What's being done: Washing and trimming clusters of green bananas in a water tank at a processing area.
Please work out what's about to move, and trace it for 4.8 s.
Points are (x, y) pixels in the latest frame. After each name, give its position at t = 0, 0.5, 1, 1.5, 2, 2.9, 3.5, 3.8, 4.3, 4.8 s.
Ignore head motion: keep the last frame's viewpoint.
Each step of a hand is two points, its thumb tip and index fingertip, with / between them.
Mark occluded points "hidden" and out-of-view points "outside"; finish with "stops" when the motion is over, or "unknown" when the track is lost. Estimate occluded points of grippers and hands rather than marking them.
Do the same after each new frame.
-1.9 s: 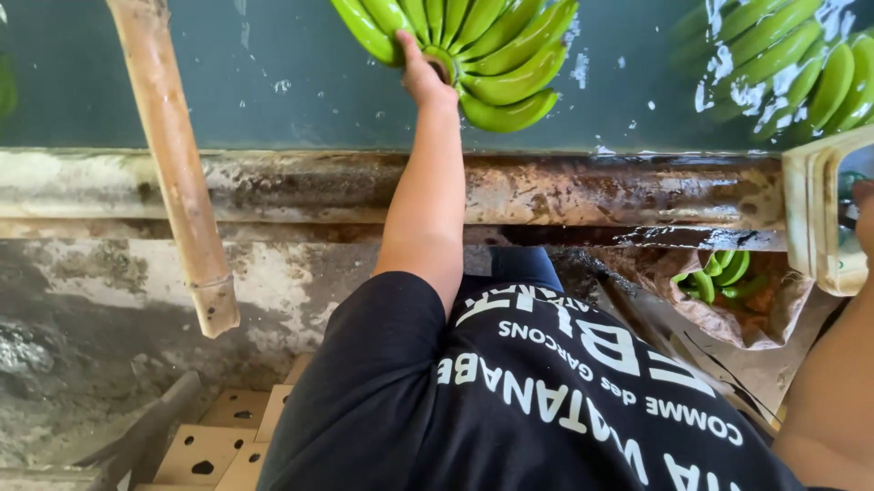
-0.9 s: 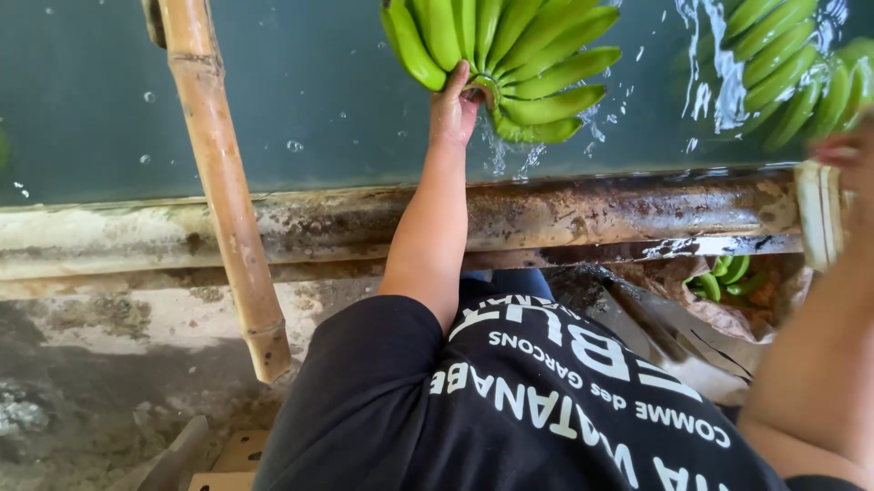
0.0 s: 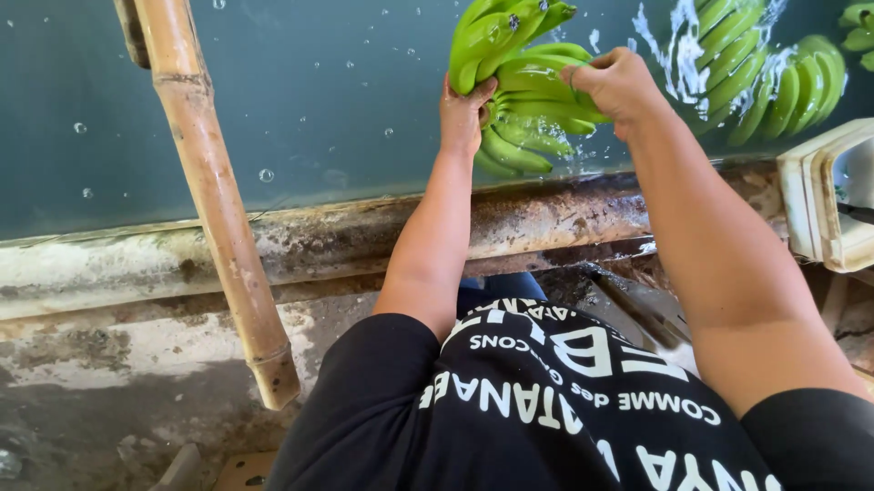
wide fan-shaped green banana cluster: (526, 82) (508, 87) (425, 87) (21, 205) stops
small green banana cluster: hidden hidden hidden hidden outside outside (367, 18) (387, 61) (420, 72) (435, 56)
left hand: (493, 84)/(470, 63) (462, 82)/(446, 76) (381, 101)/(384, 105) (350, 50)/(317, 33) outside (357, 81)/(339, 49) (368, 29)/(355, 33) (328, 67)/(358, 57) (339, 91)/(376, 75) (377, 67)/(405, 52)
right hand: (563, 73)/(584, 71) (668, 11)/(668, 14) (675, 148)/(680, 155) (668, 147)/(671, 150) (666, 135)/(671, 139) (674, 147)/(679, 148) (678, 152)/(680, 154) (675, 153)/(678, 154) (670, 150)/(674, 152) (666, 151)/(670, 154)

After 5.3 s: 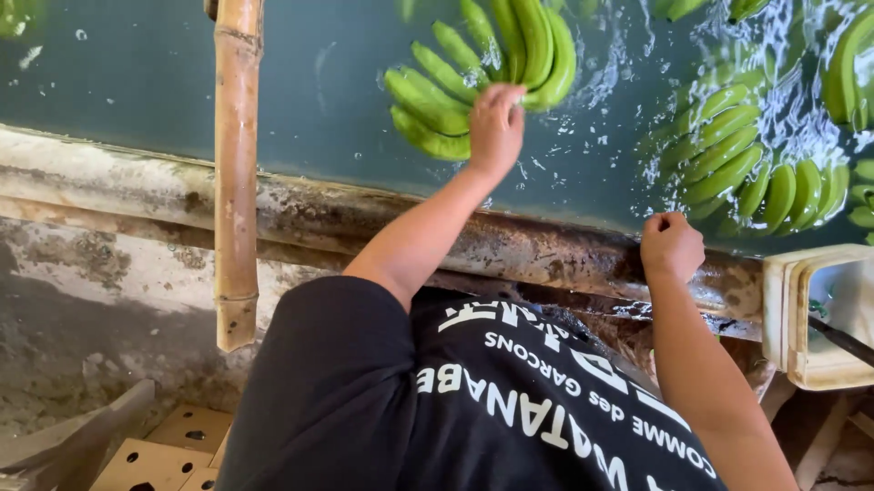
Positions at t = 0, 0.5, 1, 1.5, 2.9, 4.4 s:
small green banana cluster: (481, 75) (486, 94) (447, 95) (290, 84) (117, 30) (117, 30)
splayed green banana cluster: outside outside outside outside (464, 66) (450, 55)
left hand: (522, 111)/(518, 93) (476, 109)/(473, 106) (439, 115)/(445, 117) (317, 100)/(333, 112) (431, 87)/(443, 78) (412, 72)/(434, 53)
right hand: (657, 217)/(660, 222) (659, 219)/(661, 224) (663, 218)/(664, 222) (661, 220)/(662, 226) (650, 217)/(653, 222) (526, 76)/(537, 103)

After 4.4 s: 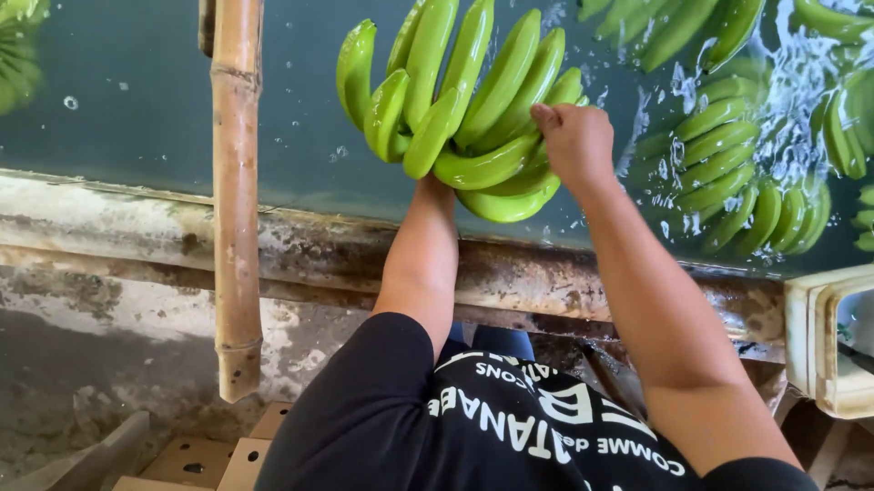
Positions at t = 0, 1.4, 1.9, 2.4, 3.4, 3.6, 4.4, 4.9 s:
splayed green banana cluster: (462, 112) (471, 106) (477, 118) (488, 103) (457, 94) (451, 94) (465, 100) (481, 110)
dark curved knife: (856, 357) (856, 357) hidden hidden hidden hidden (538, 121) (586, 162)
left hand: (413, 105)/(434, 84) (430, 121)/(452, 111) (478, 97)/(476, 103) (491, 118)/(494, 124) (498, 113)/(484, 114) (497, 110)/(484, 112) (499, 129)/(493, 124) (454, 126)/(469, 133)

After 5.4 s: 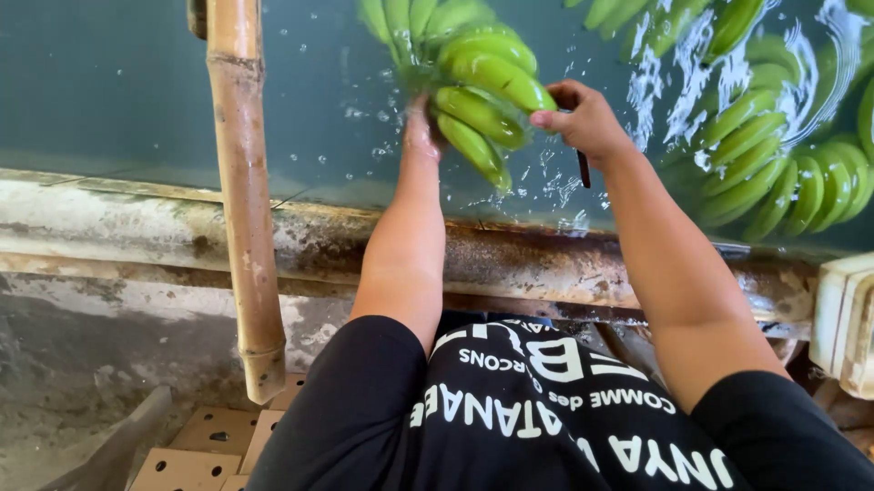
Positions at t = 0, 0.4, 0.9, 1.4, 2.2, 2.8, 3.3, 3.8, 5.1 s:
splayed green banana cluster: (457, 75) (461, 56) (389, 56) (291, 33) (291, 33) (291, 33) (291, 33) (291, 33) hidden
compact green banana cluster: (662, 25) (662, 25) (662, 25) (662, 25) (662, 25) (666, 49) (653, 75) (624, 88) (590, 115)
single green banana: (505, 79) (684, 191) (737, 404) (782, 365) hidden hidden hidden hidden hidden
dark curved knife: (580, 153) (654, 322) (718, 471) (713, 388) (705, 236) (709, 239) (712, 232) (725, 224) (780, 307)
left hand: (427, 87)/(444, 85) (442, 83)/(436, 70) (367, 95)/(356, 73) (422, 56)/(430, 29) (654, 107)/(658, 55) (650, 66)/(616, 53) (558, 51)/(566, 68) (514, 57)/(531, 56) (482, 73)/(511, 66)
right hand: (532, 119)/(539, 96) (695, 241)/(708, 221) (737, 435)/(734, 433) (733, 355)/(731, 355) (745, 239)/(752, 233) (749, 238)/(755, 230) (743, 233)/(749, 227) (749, 228)/(753, 222) (772, 314)/(778, 325)

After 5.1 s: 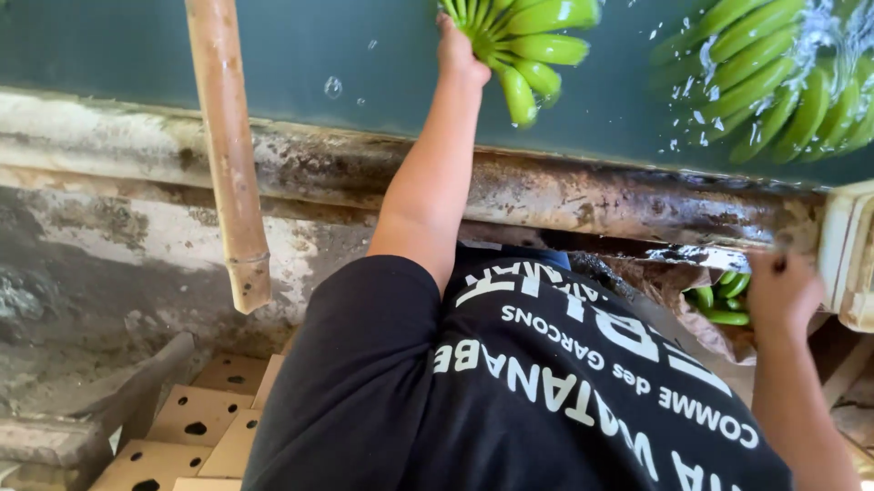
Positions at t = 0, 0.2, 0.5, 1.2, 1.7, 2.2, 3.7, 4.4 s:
compact green banana cluster: (522, 41) (519, 39) (514, 55) outside outside outside outside hidden
dark curved knife: (781, 256) (731, 339) (738, 322) (717, 145) (716, 136) (712, 144) stops
left hand: (441, 13)/(475, 3) (489, 12)/(475, 33) (454, 3)/(475, 18) outside outside outside outside outside
right hand: (759, 261)/(767, 273) (706, 355)/(744, 334) (716, 324)/(734, 325) (709, 145)/(717, 149) (713, 134)/(717, 140) (709, 143)/(714, 150) stops

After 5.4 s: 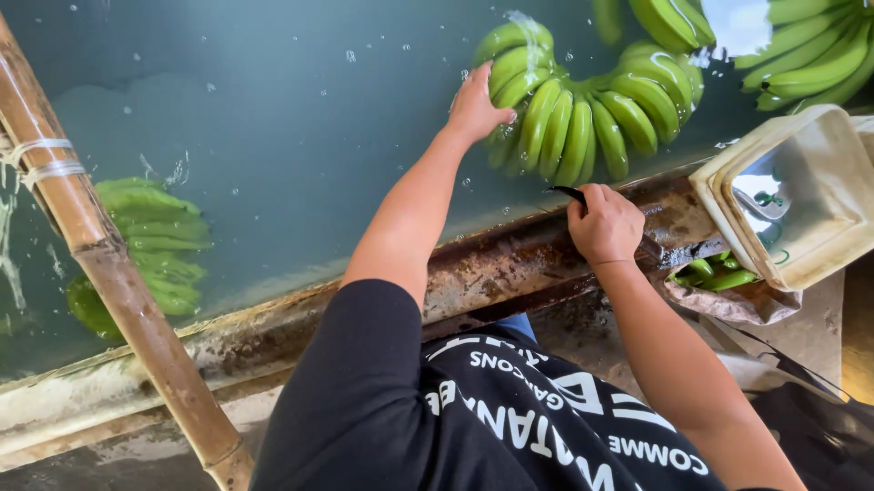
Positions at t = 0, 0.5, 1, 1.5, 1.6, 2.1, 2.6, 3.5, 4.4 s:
large curled green banana cluster: (584, 106) (528, 117) (504, 135) (469, 133) (454, 129) (391, 129) (340, 132) (273, 136) (282, 121)
dark curved knife: (576, 196) (578, 192) (583, 191) (587, 188) (588, 187) (585, 190) (577, 189) hidden (406, 7)
left hand: (513, 117)/(486, 60) (513, 151)/(498, 97) (529, 130)/(497, 123) (453, 124)/(454, 138) (452, 100)/(442, 143) (369, 113)/(376, 105) (309, 155)/(344, 132) (308, 166)/(327, 138) (313, 127)/(313, 101)
right hand: (576, 198)/(583, 194) (579, 194)/(584, 190) (582, 193)/(587, 189) (587, 188)/(589, 186) (588, 185)/(592, 186) (586, 191)/(592, 190) (573, 188)/(582, 187) (376, 110)/(389, 120) (393, 4)/(426, 28)

